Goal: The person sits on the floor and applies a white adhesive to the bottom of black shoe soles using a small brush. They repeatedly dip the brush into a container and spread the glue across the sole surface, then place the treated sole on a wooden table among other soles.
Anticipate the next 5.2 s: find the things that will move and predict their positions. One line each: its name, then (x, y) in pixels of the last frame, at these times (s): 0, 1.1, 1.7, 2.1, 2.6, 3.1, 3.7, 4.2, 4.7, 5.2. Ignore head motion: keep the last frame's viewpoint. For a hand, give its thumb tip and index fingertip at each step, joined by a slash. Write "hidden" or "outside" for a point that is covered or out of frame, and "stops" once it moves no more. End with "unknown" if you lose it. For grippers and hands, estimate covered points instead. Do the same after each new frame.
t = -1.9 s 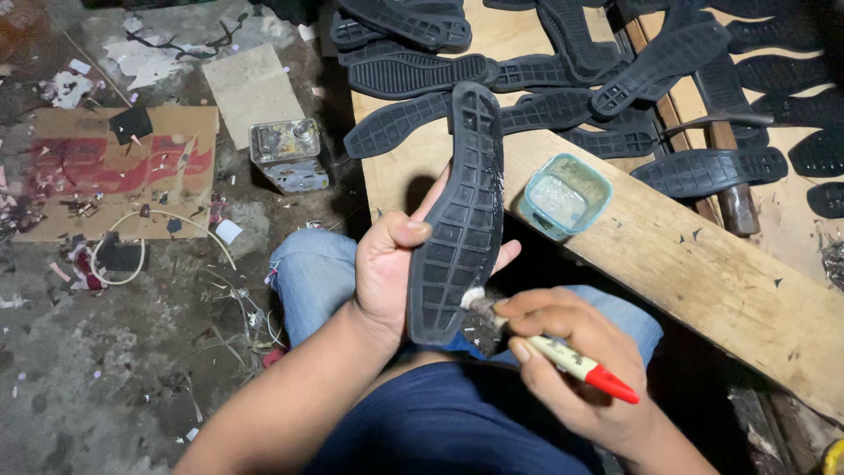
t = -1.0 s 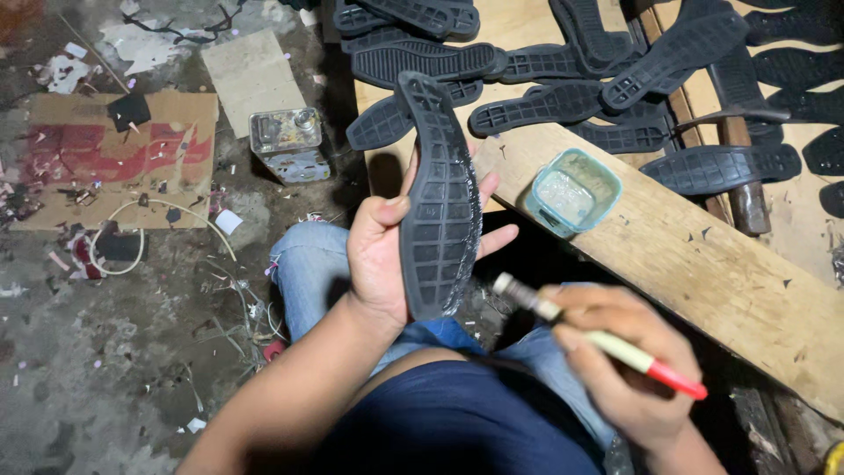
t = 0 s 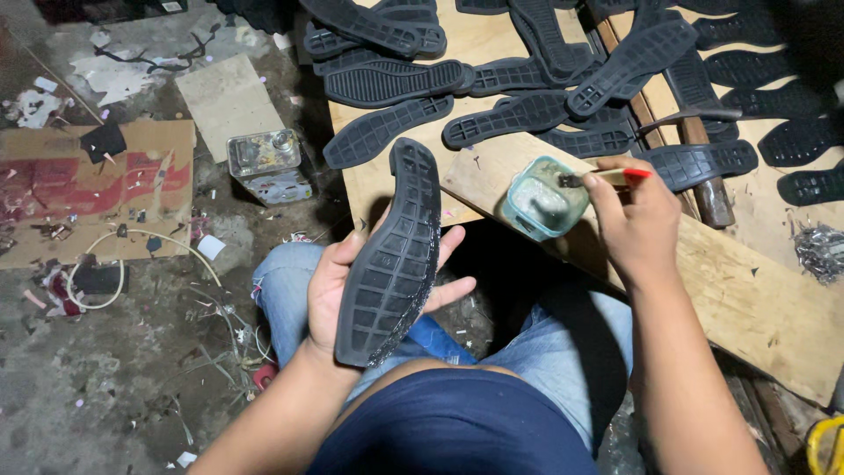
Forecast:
black rubber shoe sole: (397, 256) (457, 224) (453, 222) (435, 204) (389, 257) (370, 268) (442, 270) (445, 254) (445, 248) (448, 272)
small brush with red-tipped handle: (600, 178) (524, 299) (520, 368) (526, 402) (576, 187) (620, 177) (565, 247) (522, 312) (506, 356) (567, 301)
left hand: (355, 235)/(417, 201) (429, 211)/(455, 153) (417, 196)/(458, 151) (392, 191)/(435, 128) (325, 221)/(389, 171) (320, 248)/(368, 182) (376, 233)/(448, 190) (376, 238)/(430, 176) (373, 228)/(433, 176) (361, 240)/(455, 192)
right hand: (592, 182)/(604, 172) (501, 316)/(504, 295) (502, 382)/(497, 365) (497, 406)/(498, 386) (565, 196)/(575, 180) (610, 174)/(621, 174) (567, 250)/(569, 233) (505, 312)/(510, 292) (480, 360)/(493, 338) (553, 297)/(573, 271)

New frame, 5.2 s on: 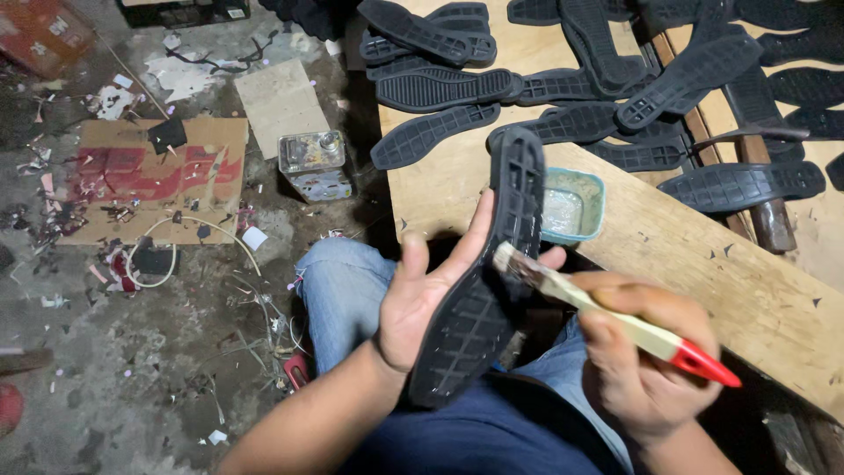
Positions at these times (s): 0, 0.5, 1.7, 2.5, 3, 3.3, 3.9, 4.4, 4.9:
black rubber shoe sole: (488, 274) (473, 292) (444, 331) (420, 343) (422, 340) (423, 340) (422, 346) (427, 326) (432, 312)
small brush with red-tipped handle: (609, 313) (596, 264) (577, 312) (625, 290) (599, 306) (609, 321) (624, 273) (612, 270) (558, 270)
left hand: (408, 236)/(499, 197) (389, 223)/(508, 210) (383, 283)/(489, 252) (360, 302)/(471, 269) (358, 312)/(458, 257) (371, 327)/(465, 262) (381, 323)/(466, 270) (383, 296)/(469, 251) (402, 272)/(473, 251)
right hand: (595, 308)/(617, 283) (580, 266)/(593, 252) (559, 315)/(570, 292) (603, 302)/(613, 280) (584, 321)/(592, 303) (590, 325)/(601, 303) (606, 272)/(617, 259) (598, 272)/(609, 261) (539, 276)/(545, 261)

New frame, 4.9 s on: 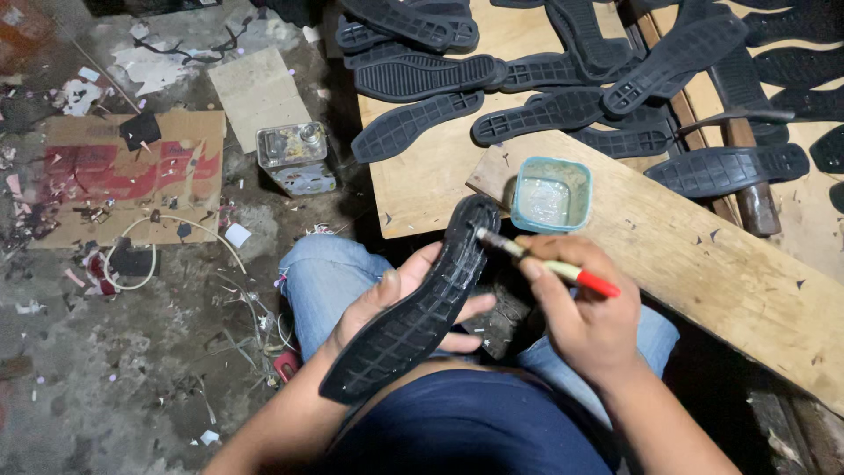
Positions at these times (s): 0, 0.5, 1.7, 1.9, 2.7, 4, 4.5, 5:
black rubber shoe sole: (421, 309) (444, 239) (451, 238) (437, 223) (419, 261) (434, 292) (436, 266) (450, 215)
small brush with red-tipped handle: (546, 263) (471, 363) (553, 258) (496, 374) (608, 186) (592, 266) (581, 309) (542, 321)
left hand: (388, 271)/(461, 244) (374, 187)/(467, 171) (371, 188)/(473, 167) (355, 175)/(459, 151) (351, 214)/(446, 186) (386, 292)/(477, 236) (369, 220)/(467, 209) (380, 171)/(467, 147)
right hand: (527, 269)/(533, 255) (459, 368)/(462, 344) (526, 264)/(533, 249) (486, 372)/(489, 355) (601, 192)/(607, 176) (584, 277)/(588, 259) (556, 316)/(561, 296) (530, 338)/(533, 309)

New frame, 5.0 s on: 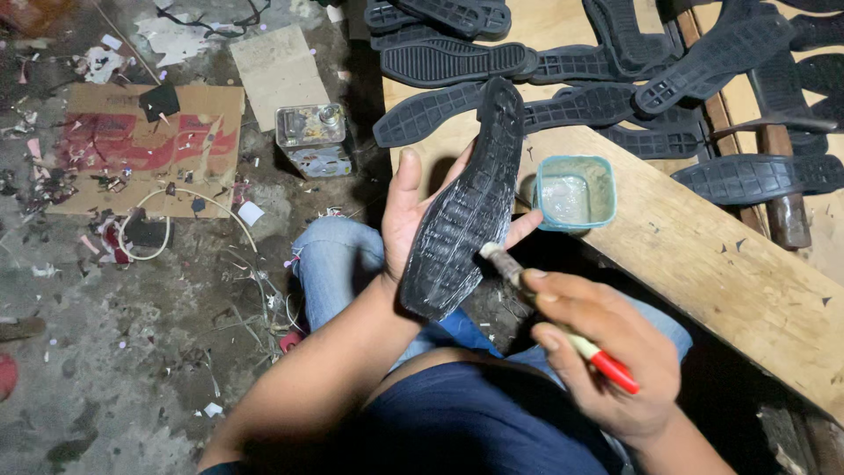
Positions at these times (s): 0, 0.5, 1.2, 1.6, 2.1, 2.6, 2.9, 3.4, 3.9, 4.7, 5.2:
black rubber shoe sole: (470, 206) (475, 189) (491, 233) (470, 277) (447, 290) (413, 262) (431, 254) (439, 225) (444, 231) (444, 215) (441, 206)
small brush with red-tipped handle: (558, 319) (532, 377) (542, 289) (648, 208) (650, 198) (677, 181) (662, 184) (653, 169) (649, 166) (656, 164) (659, 166)
left hand: (402, 156)/(492, 136) (407, 139)/(494, 124) (423, 178)/(525, 174) (380, 221)/(515, 228) (367, 235)/(492, 243) (379, 220)/(434, 205) (396, 219)/(433, 204) (399, 194)/(434, 183) (415, 203)/(447, 189) (430, 210)/(442, 193) (416, 176)/(417, 160)
right hand: (544, 335)/(550, 306) (501, 376)/(508, 353) (534, 298)/(532, 273) (640, 212)/(631, 199) (631, 208)/(645, 184) (653, 189)/(666, 172) (630, 200)/(650, 179) (614, 203)/(643, 177) (618, 200)/(636, 177) (623, 199)/(643, 177) (625, 200)/(645, 179)

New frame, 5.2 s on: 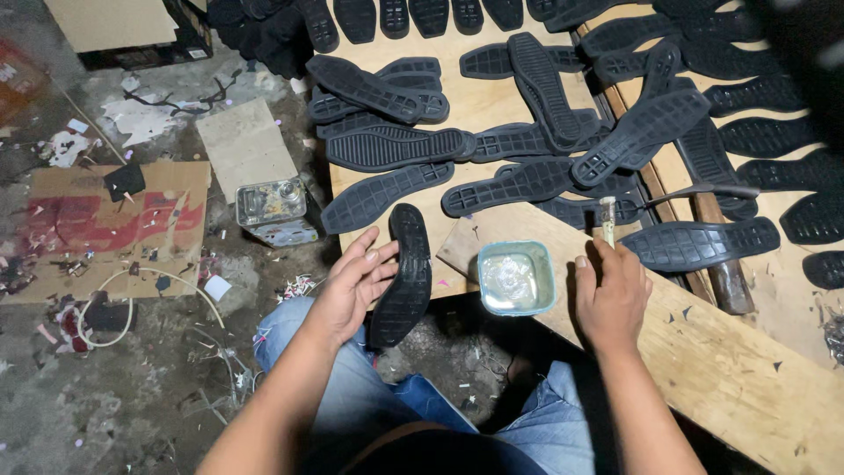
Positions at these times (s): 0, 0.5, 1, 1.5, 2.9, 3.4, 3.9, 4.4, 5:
black rubber shoe sole: (404, 276) (398, 269) (398, 280) (359, 304) (422, 99) stops
small brush with red-tipped handle: (608, 227) (606, 227) (593, 226) (627, 252) (625, 265) (617, 253) (619, 248) (622, 246) (669, 275)
left hand: (373, 253)/(376, 231) (380, 236)/(371, 219) (338, 250)/(385, 232) (282, 265)/(336, 244) (378, 52)/(377, 76) (368, 253)/(358, 233) (388, 225)/(362, 192) (347, 222)/(323, 188) (470, 213)/(468, 186)
right hand: (581, 261)/(597, 239) (575, 262)/(597, 239) (590, 260)/(597, 238) (627, 274)/(633, 262) (621, 287)/(628, 279) (616, 277)/(625, 272) (618, 272)/(626, 270) (621, 270)/(632, 269) (636, 282)/(634, 289)

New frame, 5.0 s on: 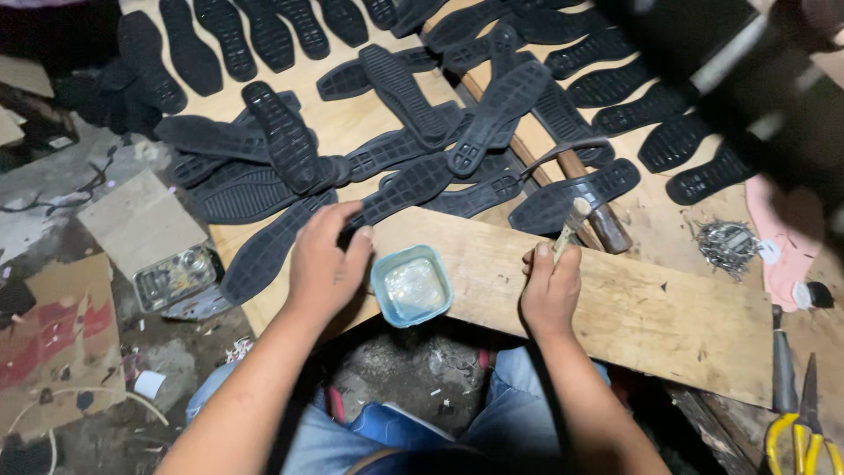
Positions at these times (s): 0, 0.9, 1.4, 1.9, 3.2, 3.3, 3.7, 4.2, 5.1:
small brush with red-tipped handle: (568, 231) (573, 250) (573, 230) (572, 200) (435, 249) (432, 250) (453, 236) (514, 272) (505, 352)
black rubber shoe sole: (575, 197) (574, 202) (362, 227) (279, 352) (371, 329) (365, 326) (353, 328) (285, 446) outside
left hand: (366, 232)/(356, 206) (544, 211)/(541, 189) (409, 259)/(386, 185) (299, 347)/(280, 269) (386, 299)/(402, 286) (384, 295)/(405, 282) (367, 295)/(390, 300) (291, 370)/(355, 360) (295, 471)/(375, 343)
right hand: (543, 246)/(546, 253) (547, 258)/(538, 260) (548, 241)/(545, 249) (560, 232)/(575, 201) (433, 259)/(432, 245) (432, 260)/(430, 247) (457, 243)/(457, 230) (542, 259)/(526, 252) (490, 360)/(486, 341)

